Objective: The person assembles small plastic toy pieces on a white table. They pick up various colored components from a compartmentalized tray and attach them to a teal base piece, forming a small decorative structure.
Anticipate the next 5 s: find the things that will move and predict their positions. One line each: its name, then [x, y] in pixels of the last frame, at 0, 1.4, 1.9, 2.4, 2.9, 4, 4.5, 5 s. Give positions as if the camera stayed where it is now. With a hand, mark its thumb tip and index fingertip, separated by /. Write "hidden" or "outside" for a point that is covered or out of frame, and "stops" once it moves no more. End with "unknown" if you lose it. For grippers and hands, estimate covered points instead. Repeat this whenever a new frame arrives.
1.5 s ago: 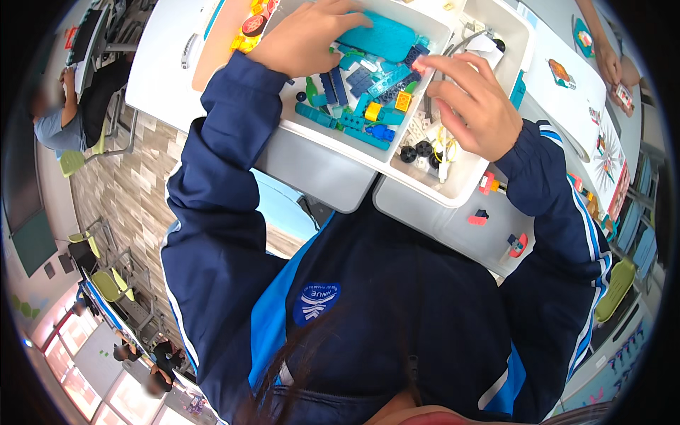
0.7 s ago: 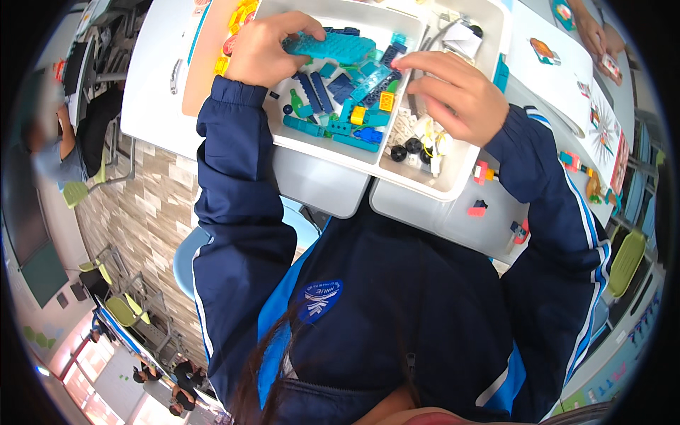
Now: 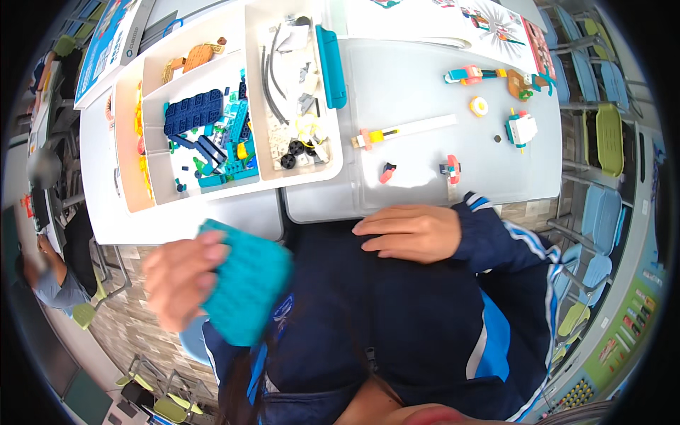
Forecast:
teal rounded base plate: [244, 282] [399, 146] [426, 158] [427, 159] [427, 160] [435, 161] stops
left hand: [225, 266]/[208, 257] [422, 193]/[430, 165] [405, 195]/[413, 170] [406, 187]/[406, 164] [405, 185]/[409, 163] [397, 224]/[408, 173] [346, 68]/[353, 30] outside
right hand: [388, 249]/[373, 239] [432, 175]/[419, 160] [452, 188]/[458, 170] [451, 186]/[454, 167] [450, 183]/[452, 164] [493, 205]/[498, 150] outside outside

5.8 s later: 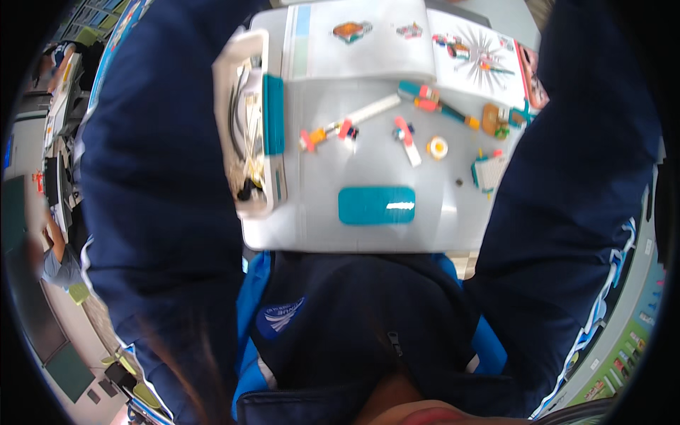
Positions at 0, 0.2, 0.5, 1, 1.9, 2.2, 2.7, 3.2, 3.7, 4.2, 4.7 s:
teal rounded base plate: [376, 205] [376, 205] [376, 205] [368, 193] [372, 197] [371, 202] [371, 202] [355, 209] [363, 206] [370, 204] [377, 201]
small white, pink and yellow brick cake: hidden hidden [432, 214] [369, 193] [372, 197] [379, 172] [370, 164] stops
small green plant sprig: hidden hidden hidden hidden hidden hidden hidden hidden hidden [181, 163] [420, 188]
left hand: outside [286, 45]/outside [318, 313]/[339, 291] [355, 208]/[351, 170] [359, 211]/[351, 173] [356, 234]/[345, 194] outside [150, 176]/[149, 168] [160, 163]/[158, 157] [166, 158]/[165, 153] [147, 181]/[141, 172]

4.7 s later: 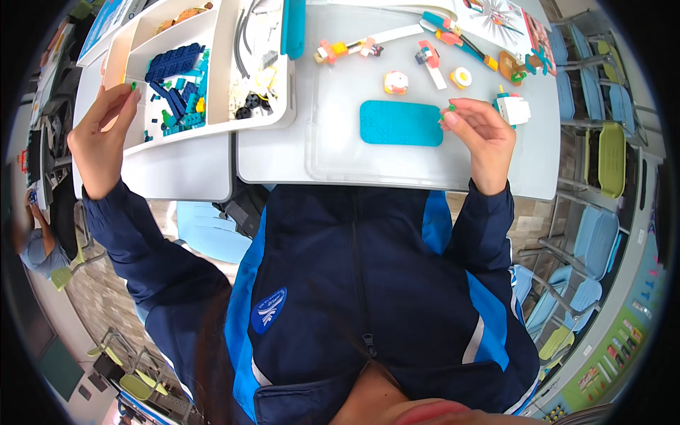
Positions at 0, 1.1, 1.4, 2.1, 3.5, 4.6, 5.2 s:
small green plant sprig: [448, 110] [445, 106] [419, 100] [432, 102] [436, 112] [435, 95] [435, 95]
small green plant sprig: [133, 85] [390, 99] [364, 102] [362, 101] [365, 106] hidden hidden
left hand: [129, 99]/[125, 90] [380, 102]/[384, 90] [351, 100]/[358, 87] [358, 106]/[367, 92] [359, 113]/[367, 83] [159, 103]/[172, 90] [171, 94]/[175, 83]
right hand: [448, 114]/[448, 101] [447, 112]/[449, 99] [426, 107]/[425, 93] [438, 109]/[438, 95] [437, 119]/[441, 103] [413, 139]/[410, 120] [415, 139]/[411, 119]

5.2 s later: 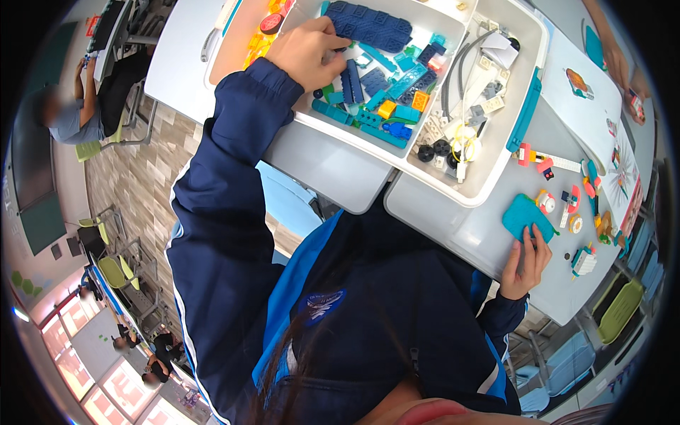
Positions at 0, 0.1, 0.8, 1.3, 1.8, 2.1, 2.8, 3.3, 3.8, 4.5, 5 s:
dark blue rounded plate: [369, 25] [369, 25] [369, 25] [369, 25] [369, 25] [369, 25] [375, 27] [379, 9] stops
small green plant sprig: hidden hidden [321, 77] [411, 240] [469, 198] [456, 198] [447, 203] [442, 207] [435, 204] [428, 204] [425, 205]
left hand: [336, 54]/[343, 43] [340, 56]/[341, 45] [317, 88]/[316, 81] [395, 235]/[402, 227] [377, 118]/[383, 110] [385, 56]/[398, 51] [356, 31]/[377, 17] [352, 5]/outside [368, 40]/[385, 40] [367, 46]/[399, 42] [395, 49]/[404, 41]
right hand: [520, 243]/[527, 228] [519, 242]/[527, 228] [522, 252]/[529, 241] [406, 247]/[411, 225] [471, 201]/[475, 190] [458, 198]/[462, 190] [444, 203]/[450, 197] [438, 207]/[448, 200] [431, 207]/[444, 198] [428, 209]/[439, 201] [428, 205]/[436, 202]

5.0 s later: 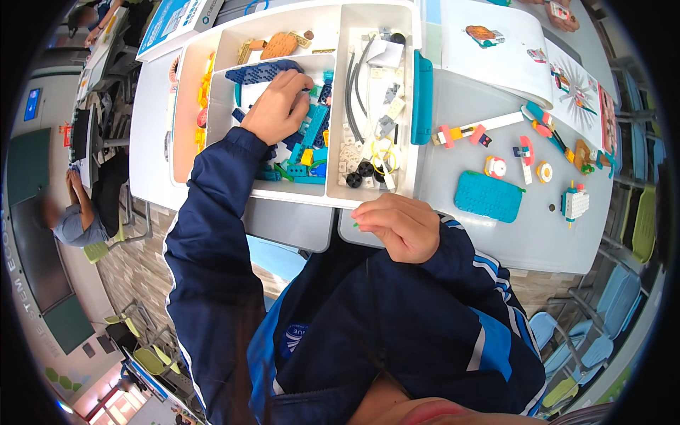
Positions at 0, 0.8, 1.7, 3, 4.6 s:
small green plant sprig: [356, 225] [373, 242] [503, 201] hidden hidden
left hand: [304, 98]/[308, 88] [301, 96]/[295, 95] [485, 206]/[491, 198] [421, 99]/[454, 79] unknown
right hand: [361, 224]/[363, 219] [383, 237]/[385, 233] [506, 205]/[510, 199] outside unknown

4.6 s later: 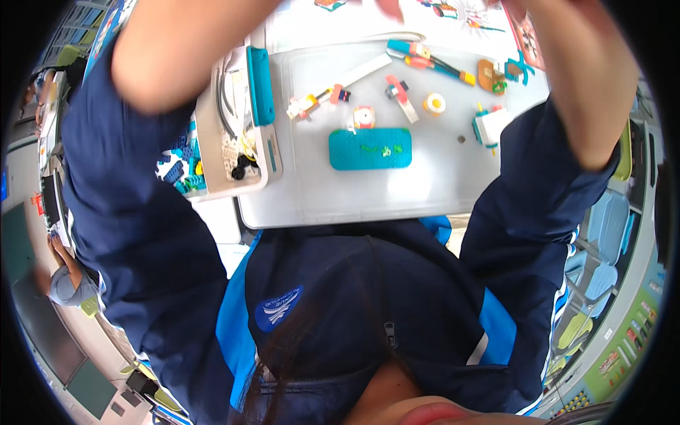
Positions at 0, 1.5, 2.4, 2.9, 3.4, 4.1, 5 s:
small green plant sprig: [368, 150] [373, 151] [368, 144] [331, 139] [329, 142] [332, 145] [333, 147]
left hand: outside [372, 156]/[371, 143] [363, 148]/[362, 141] [333, 148]/[326, 141] [329, 151]/[324, 146] [331, 155]/[327, 150] [336, 152]/[327, 148]

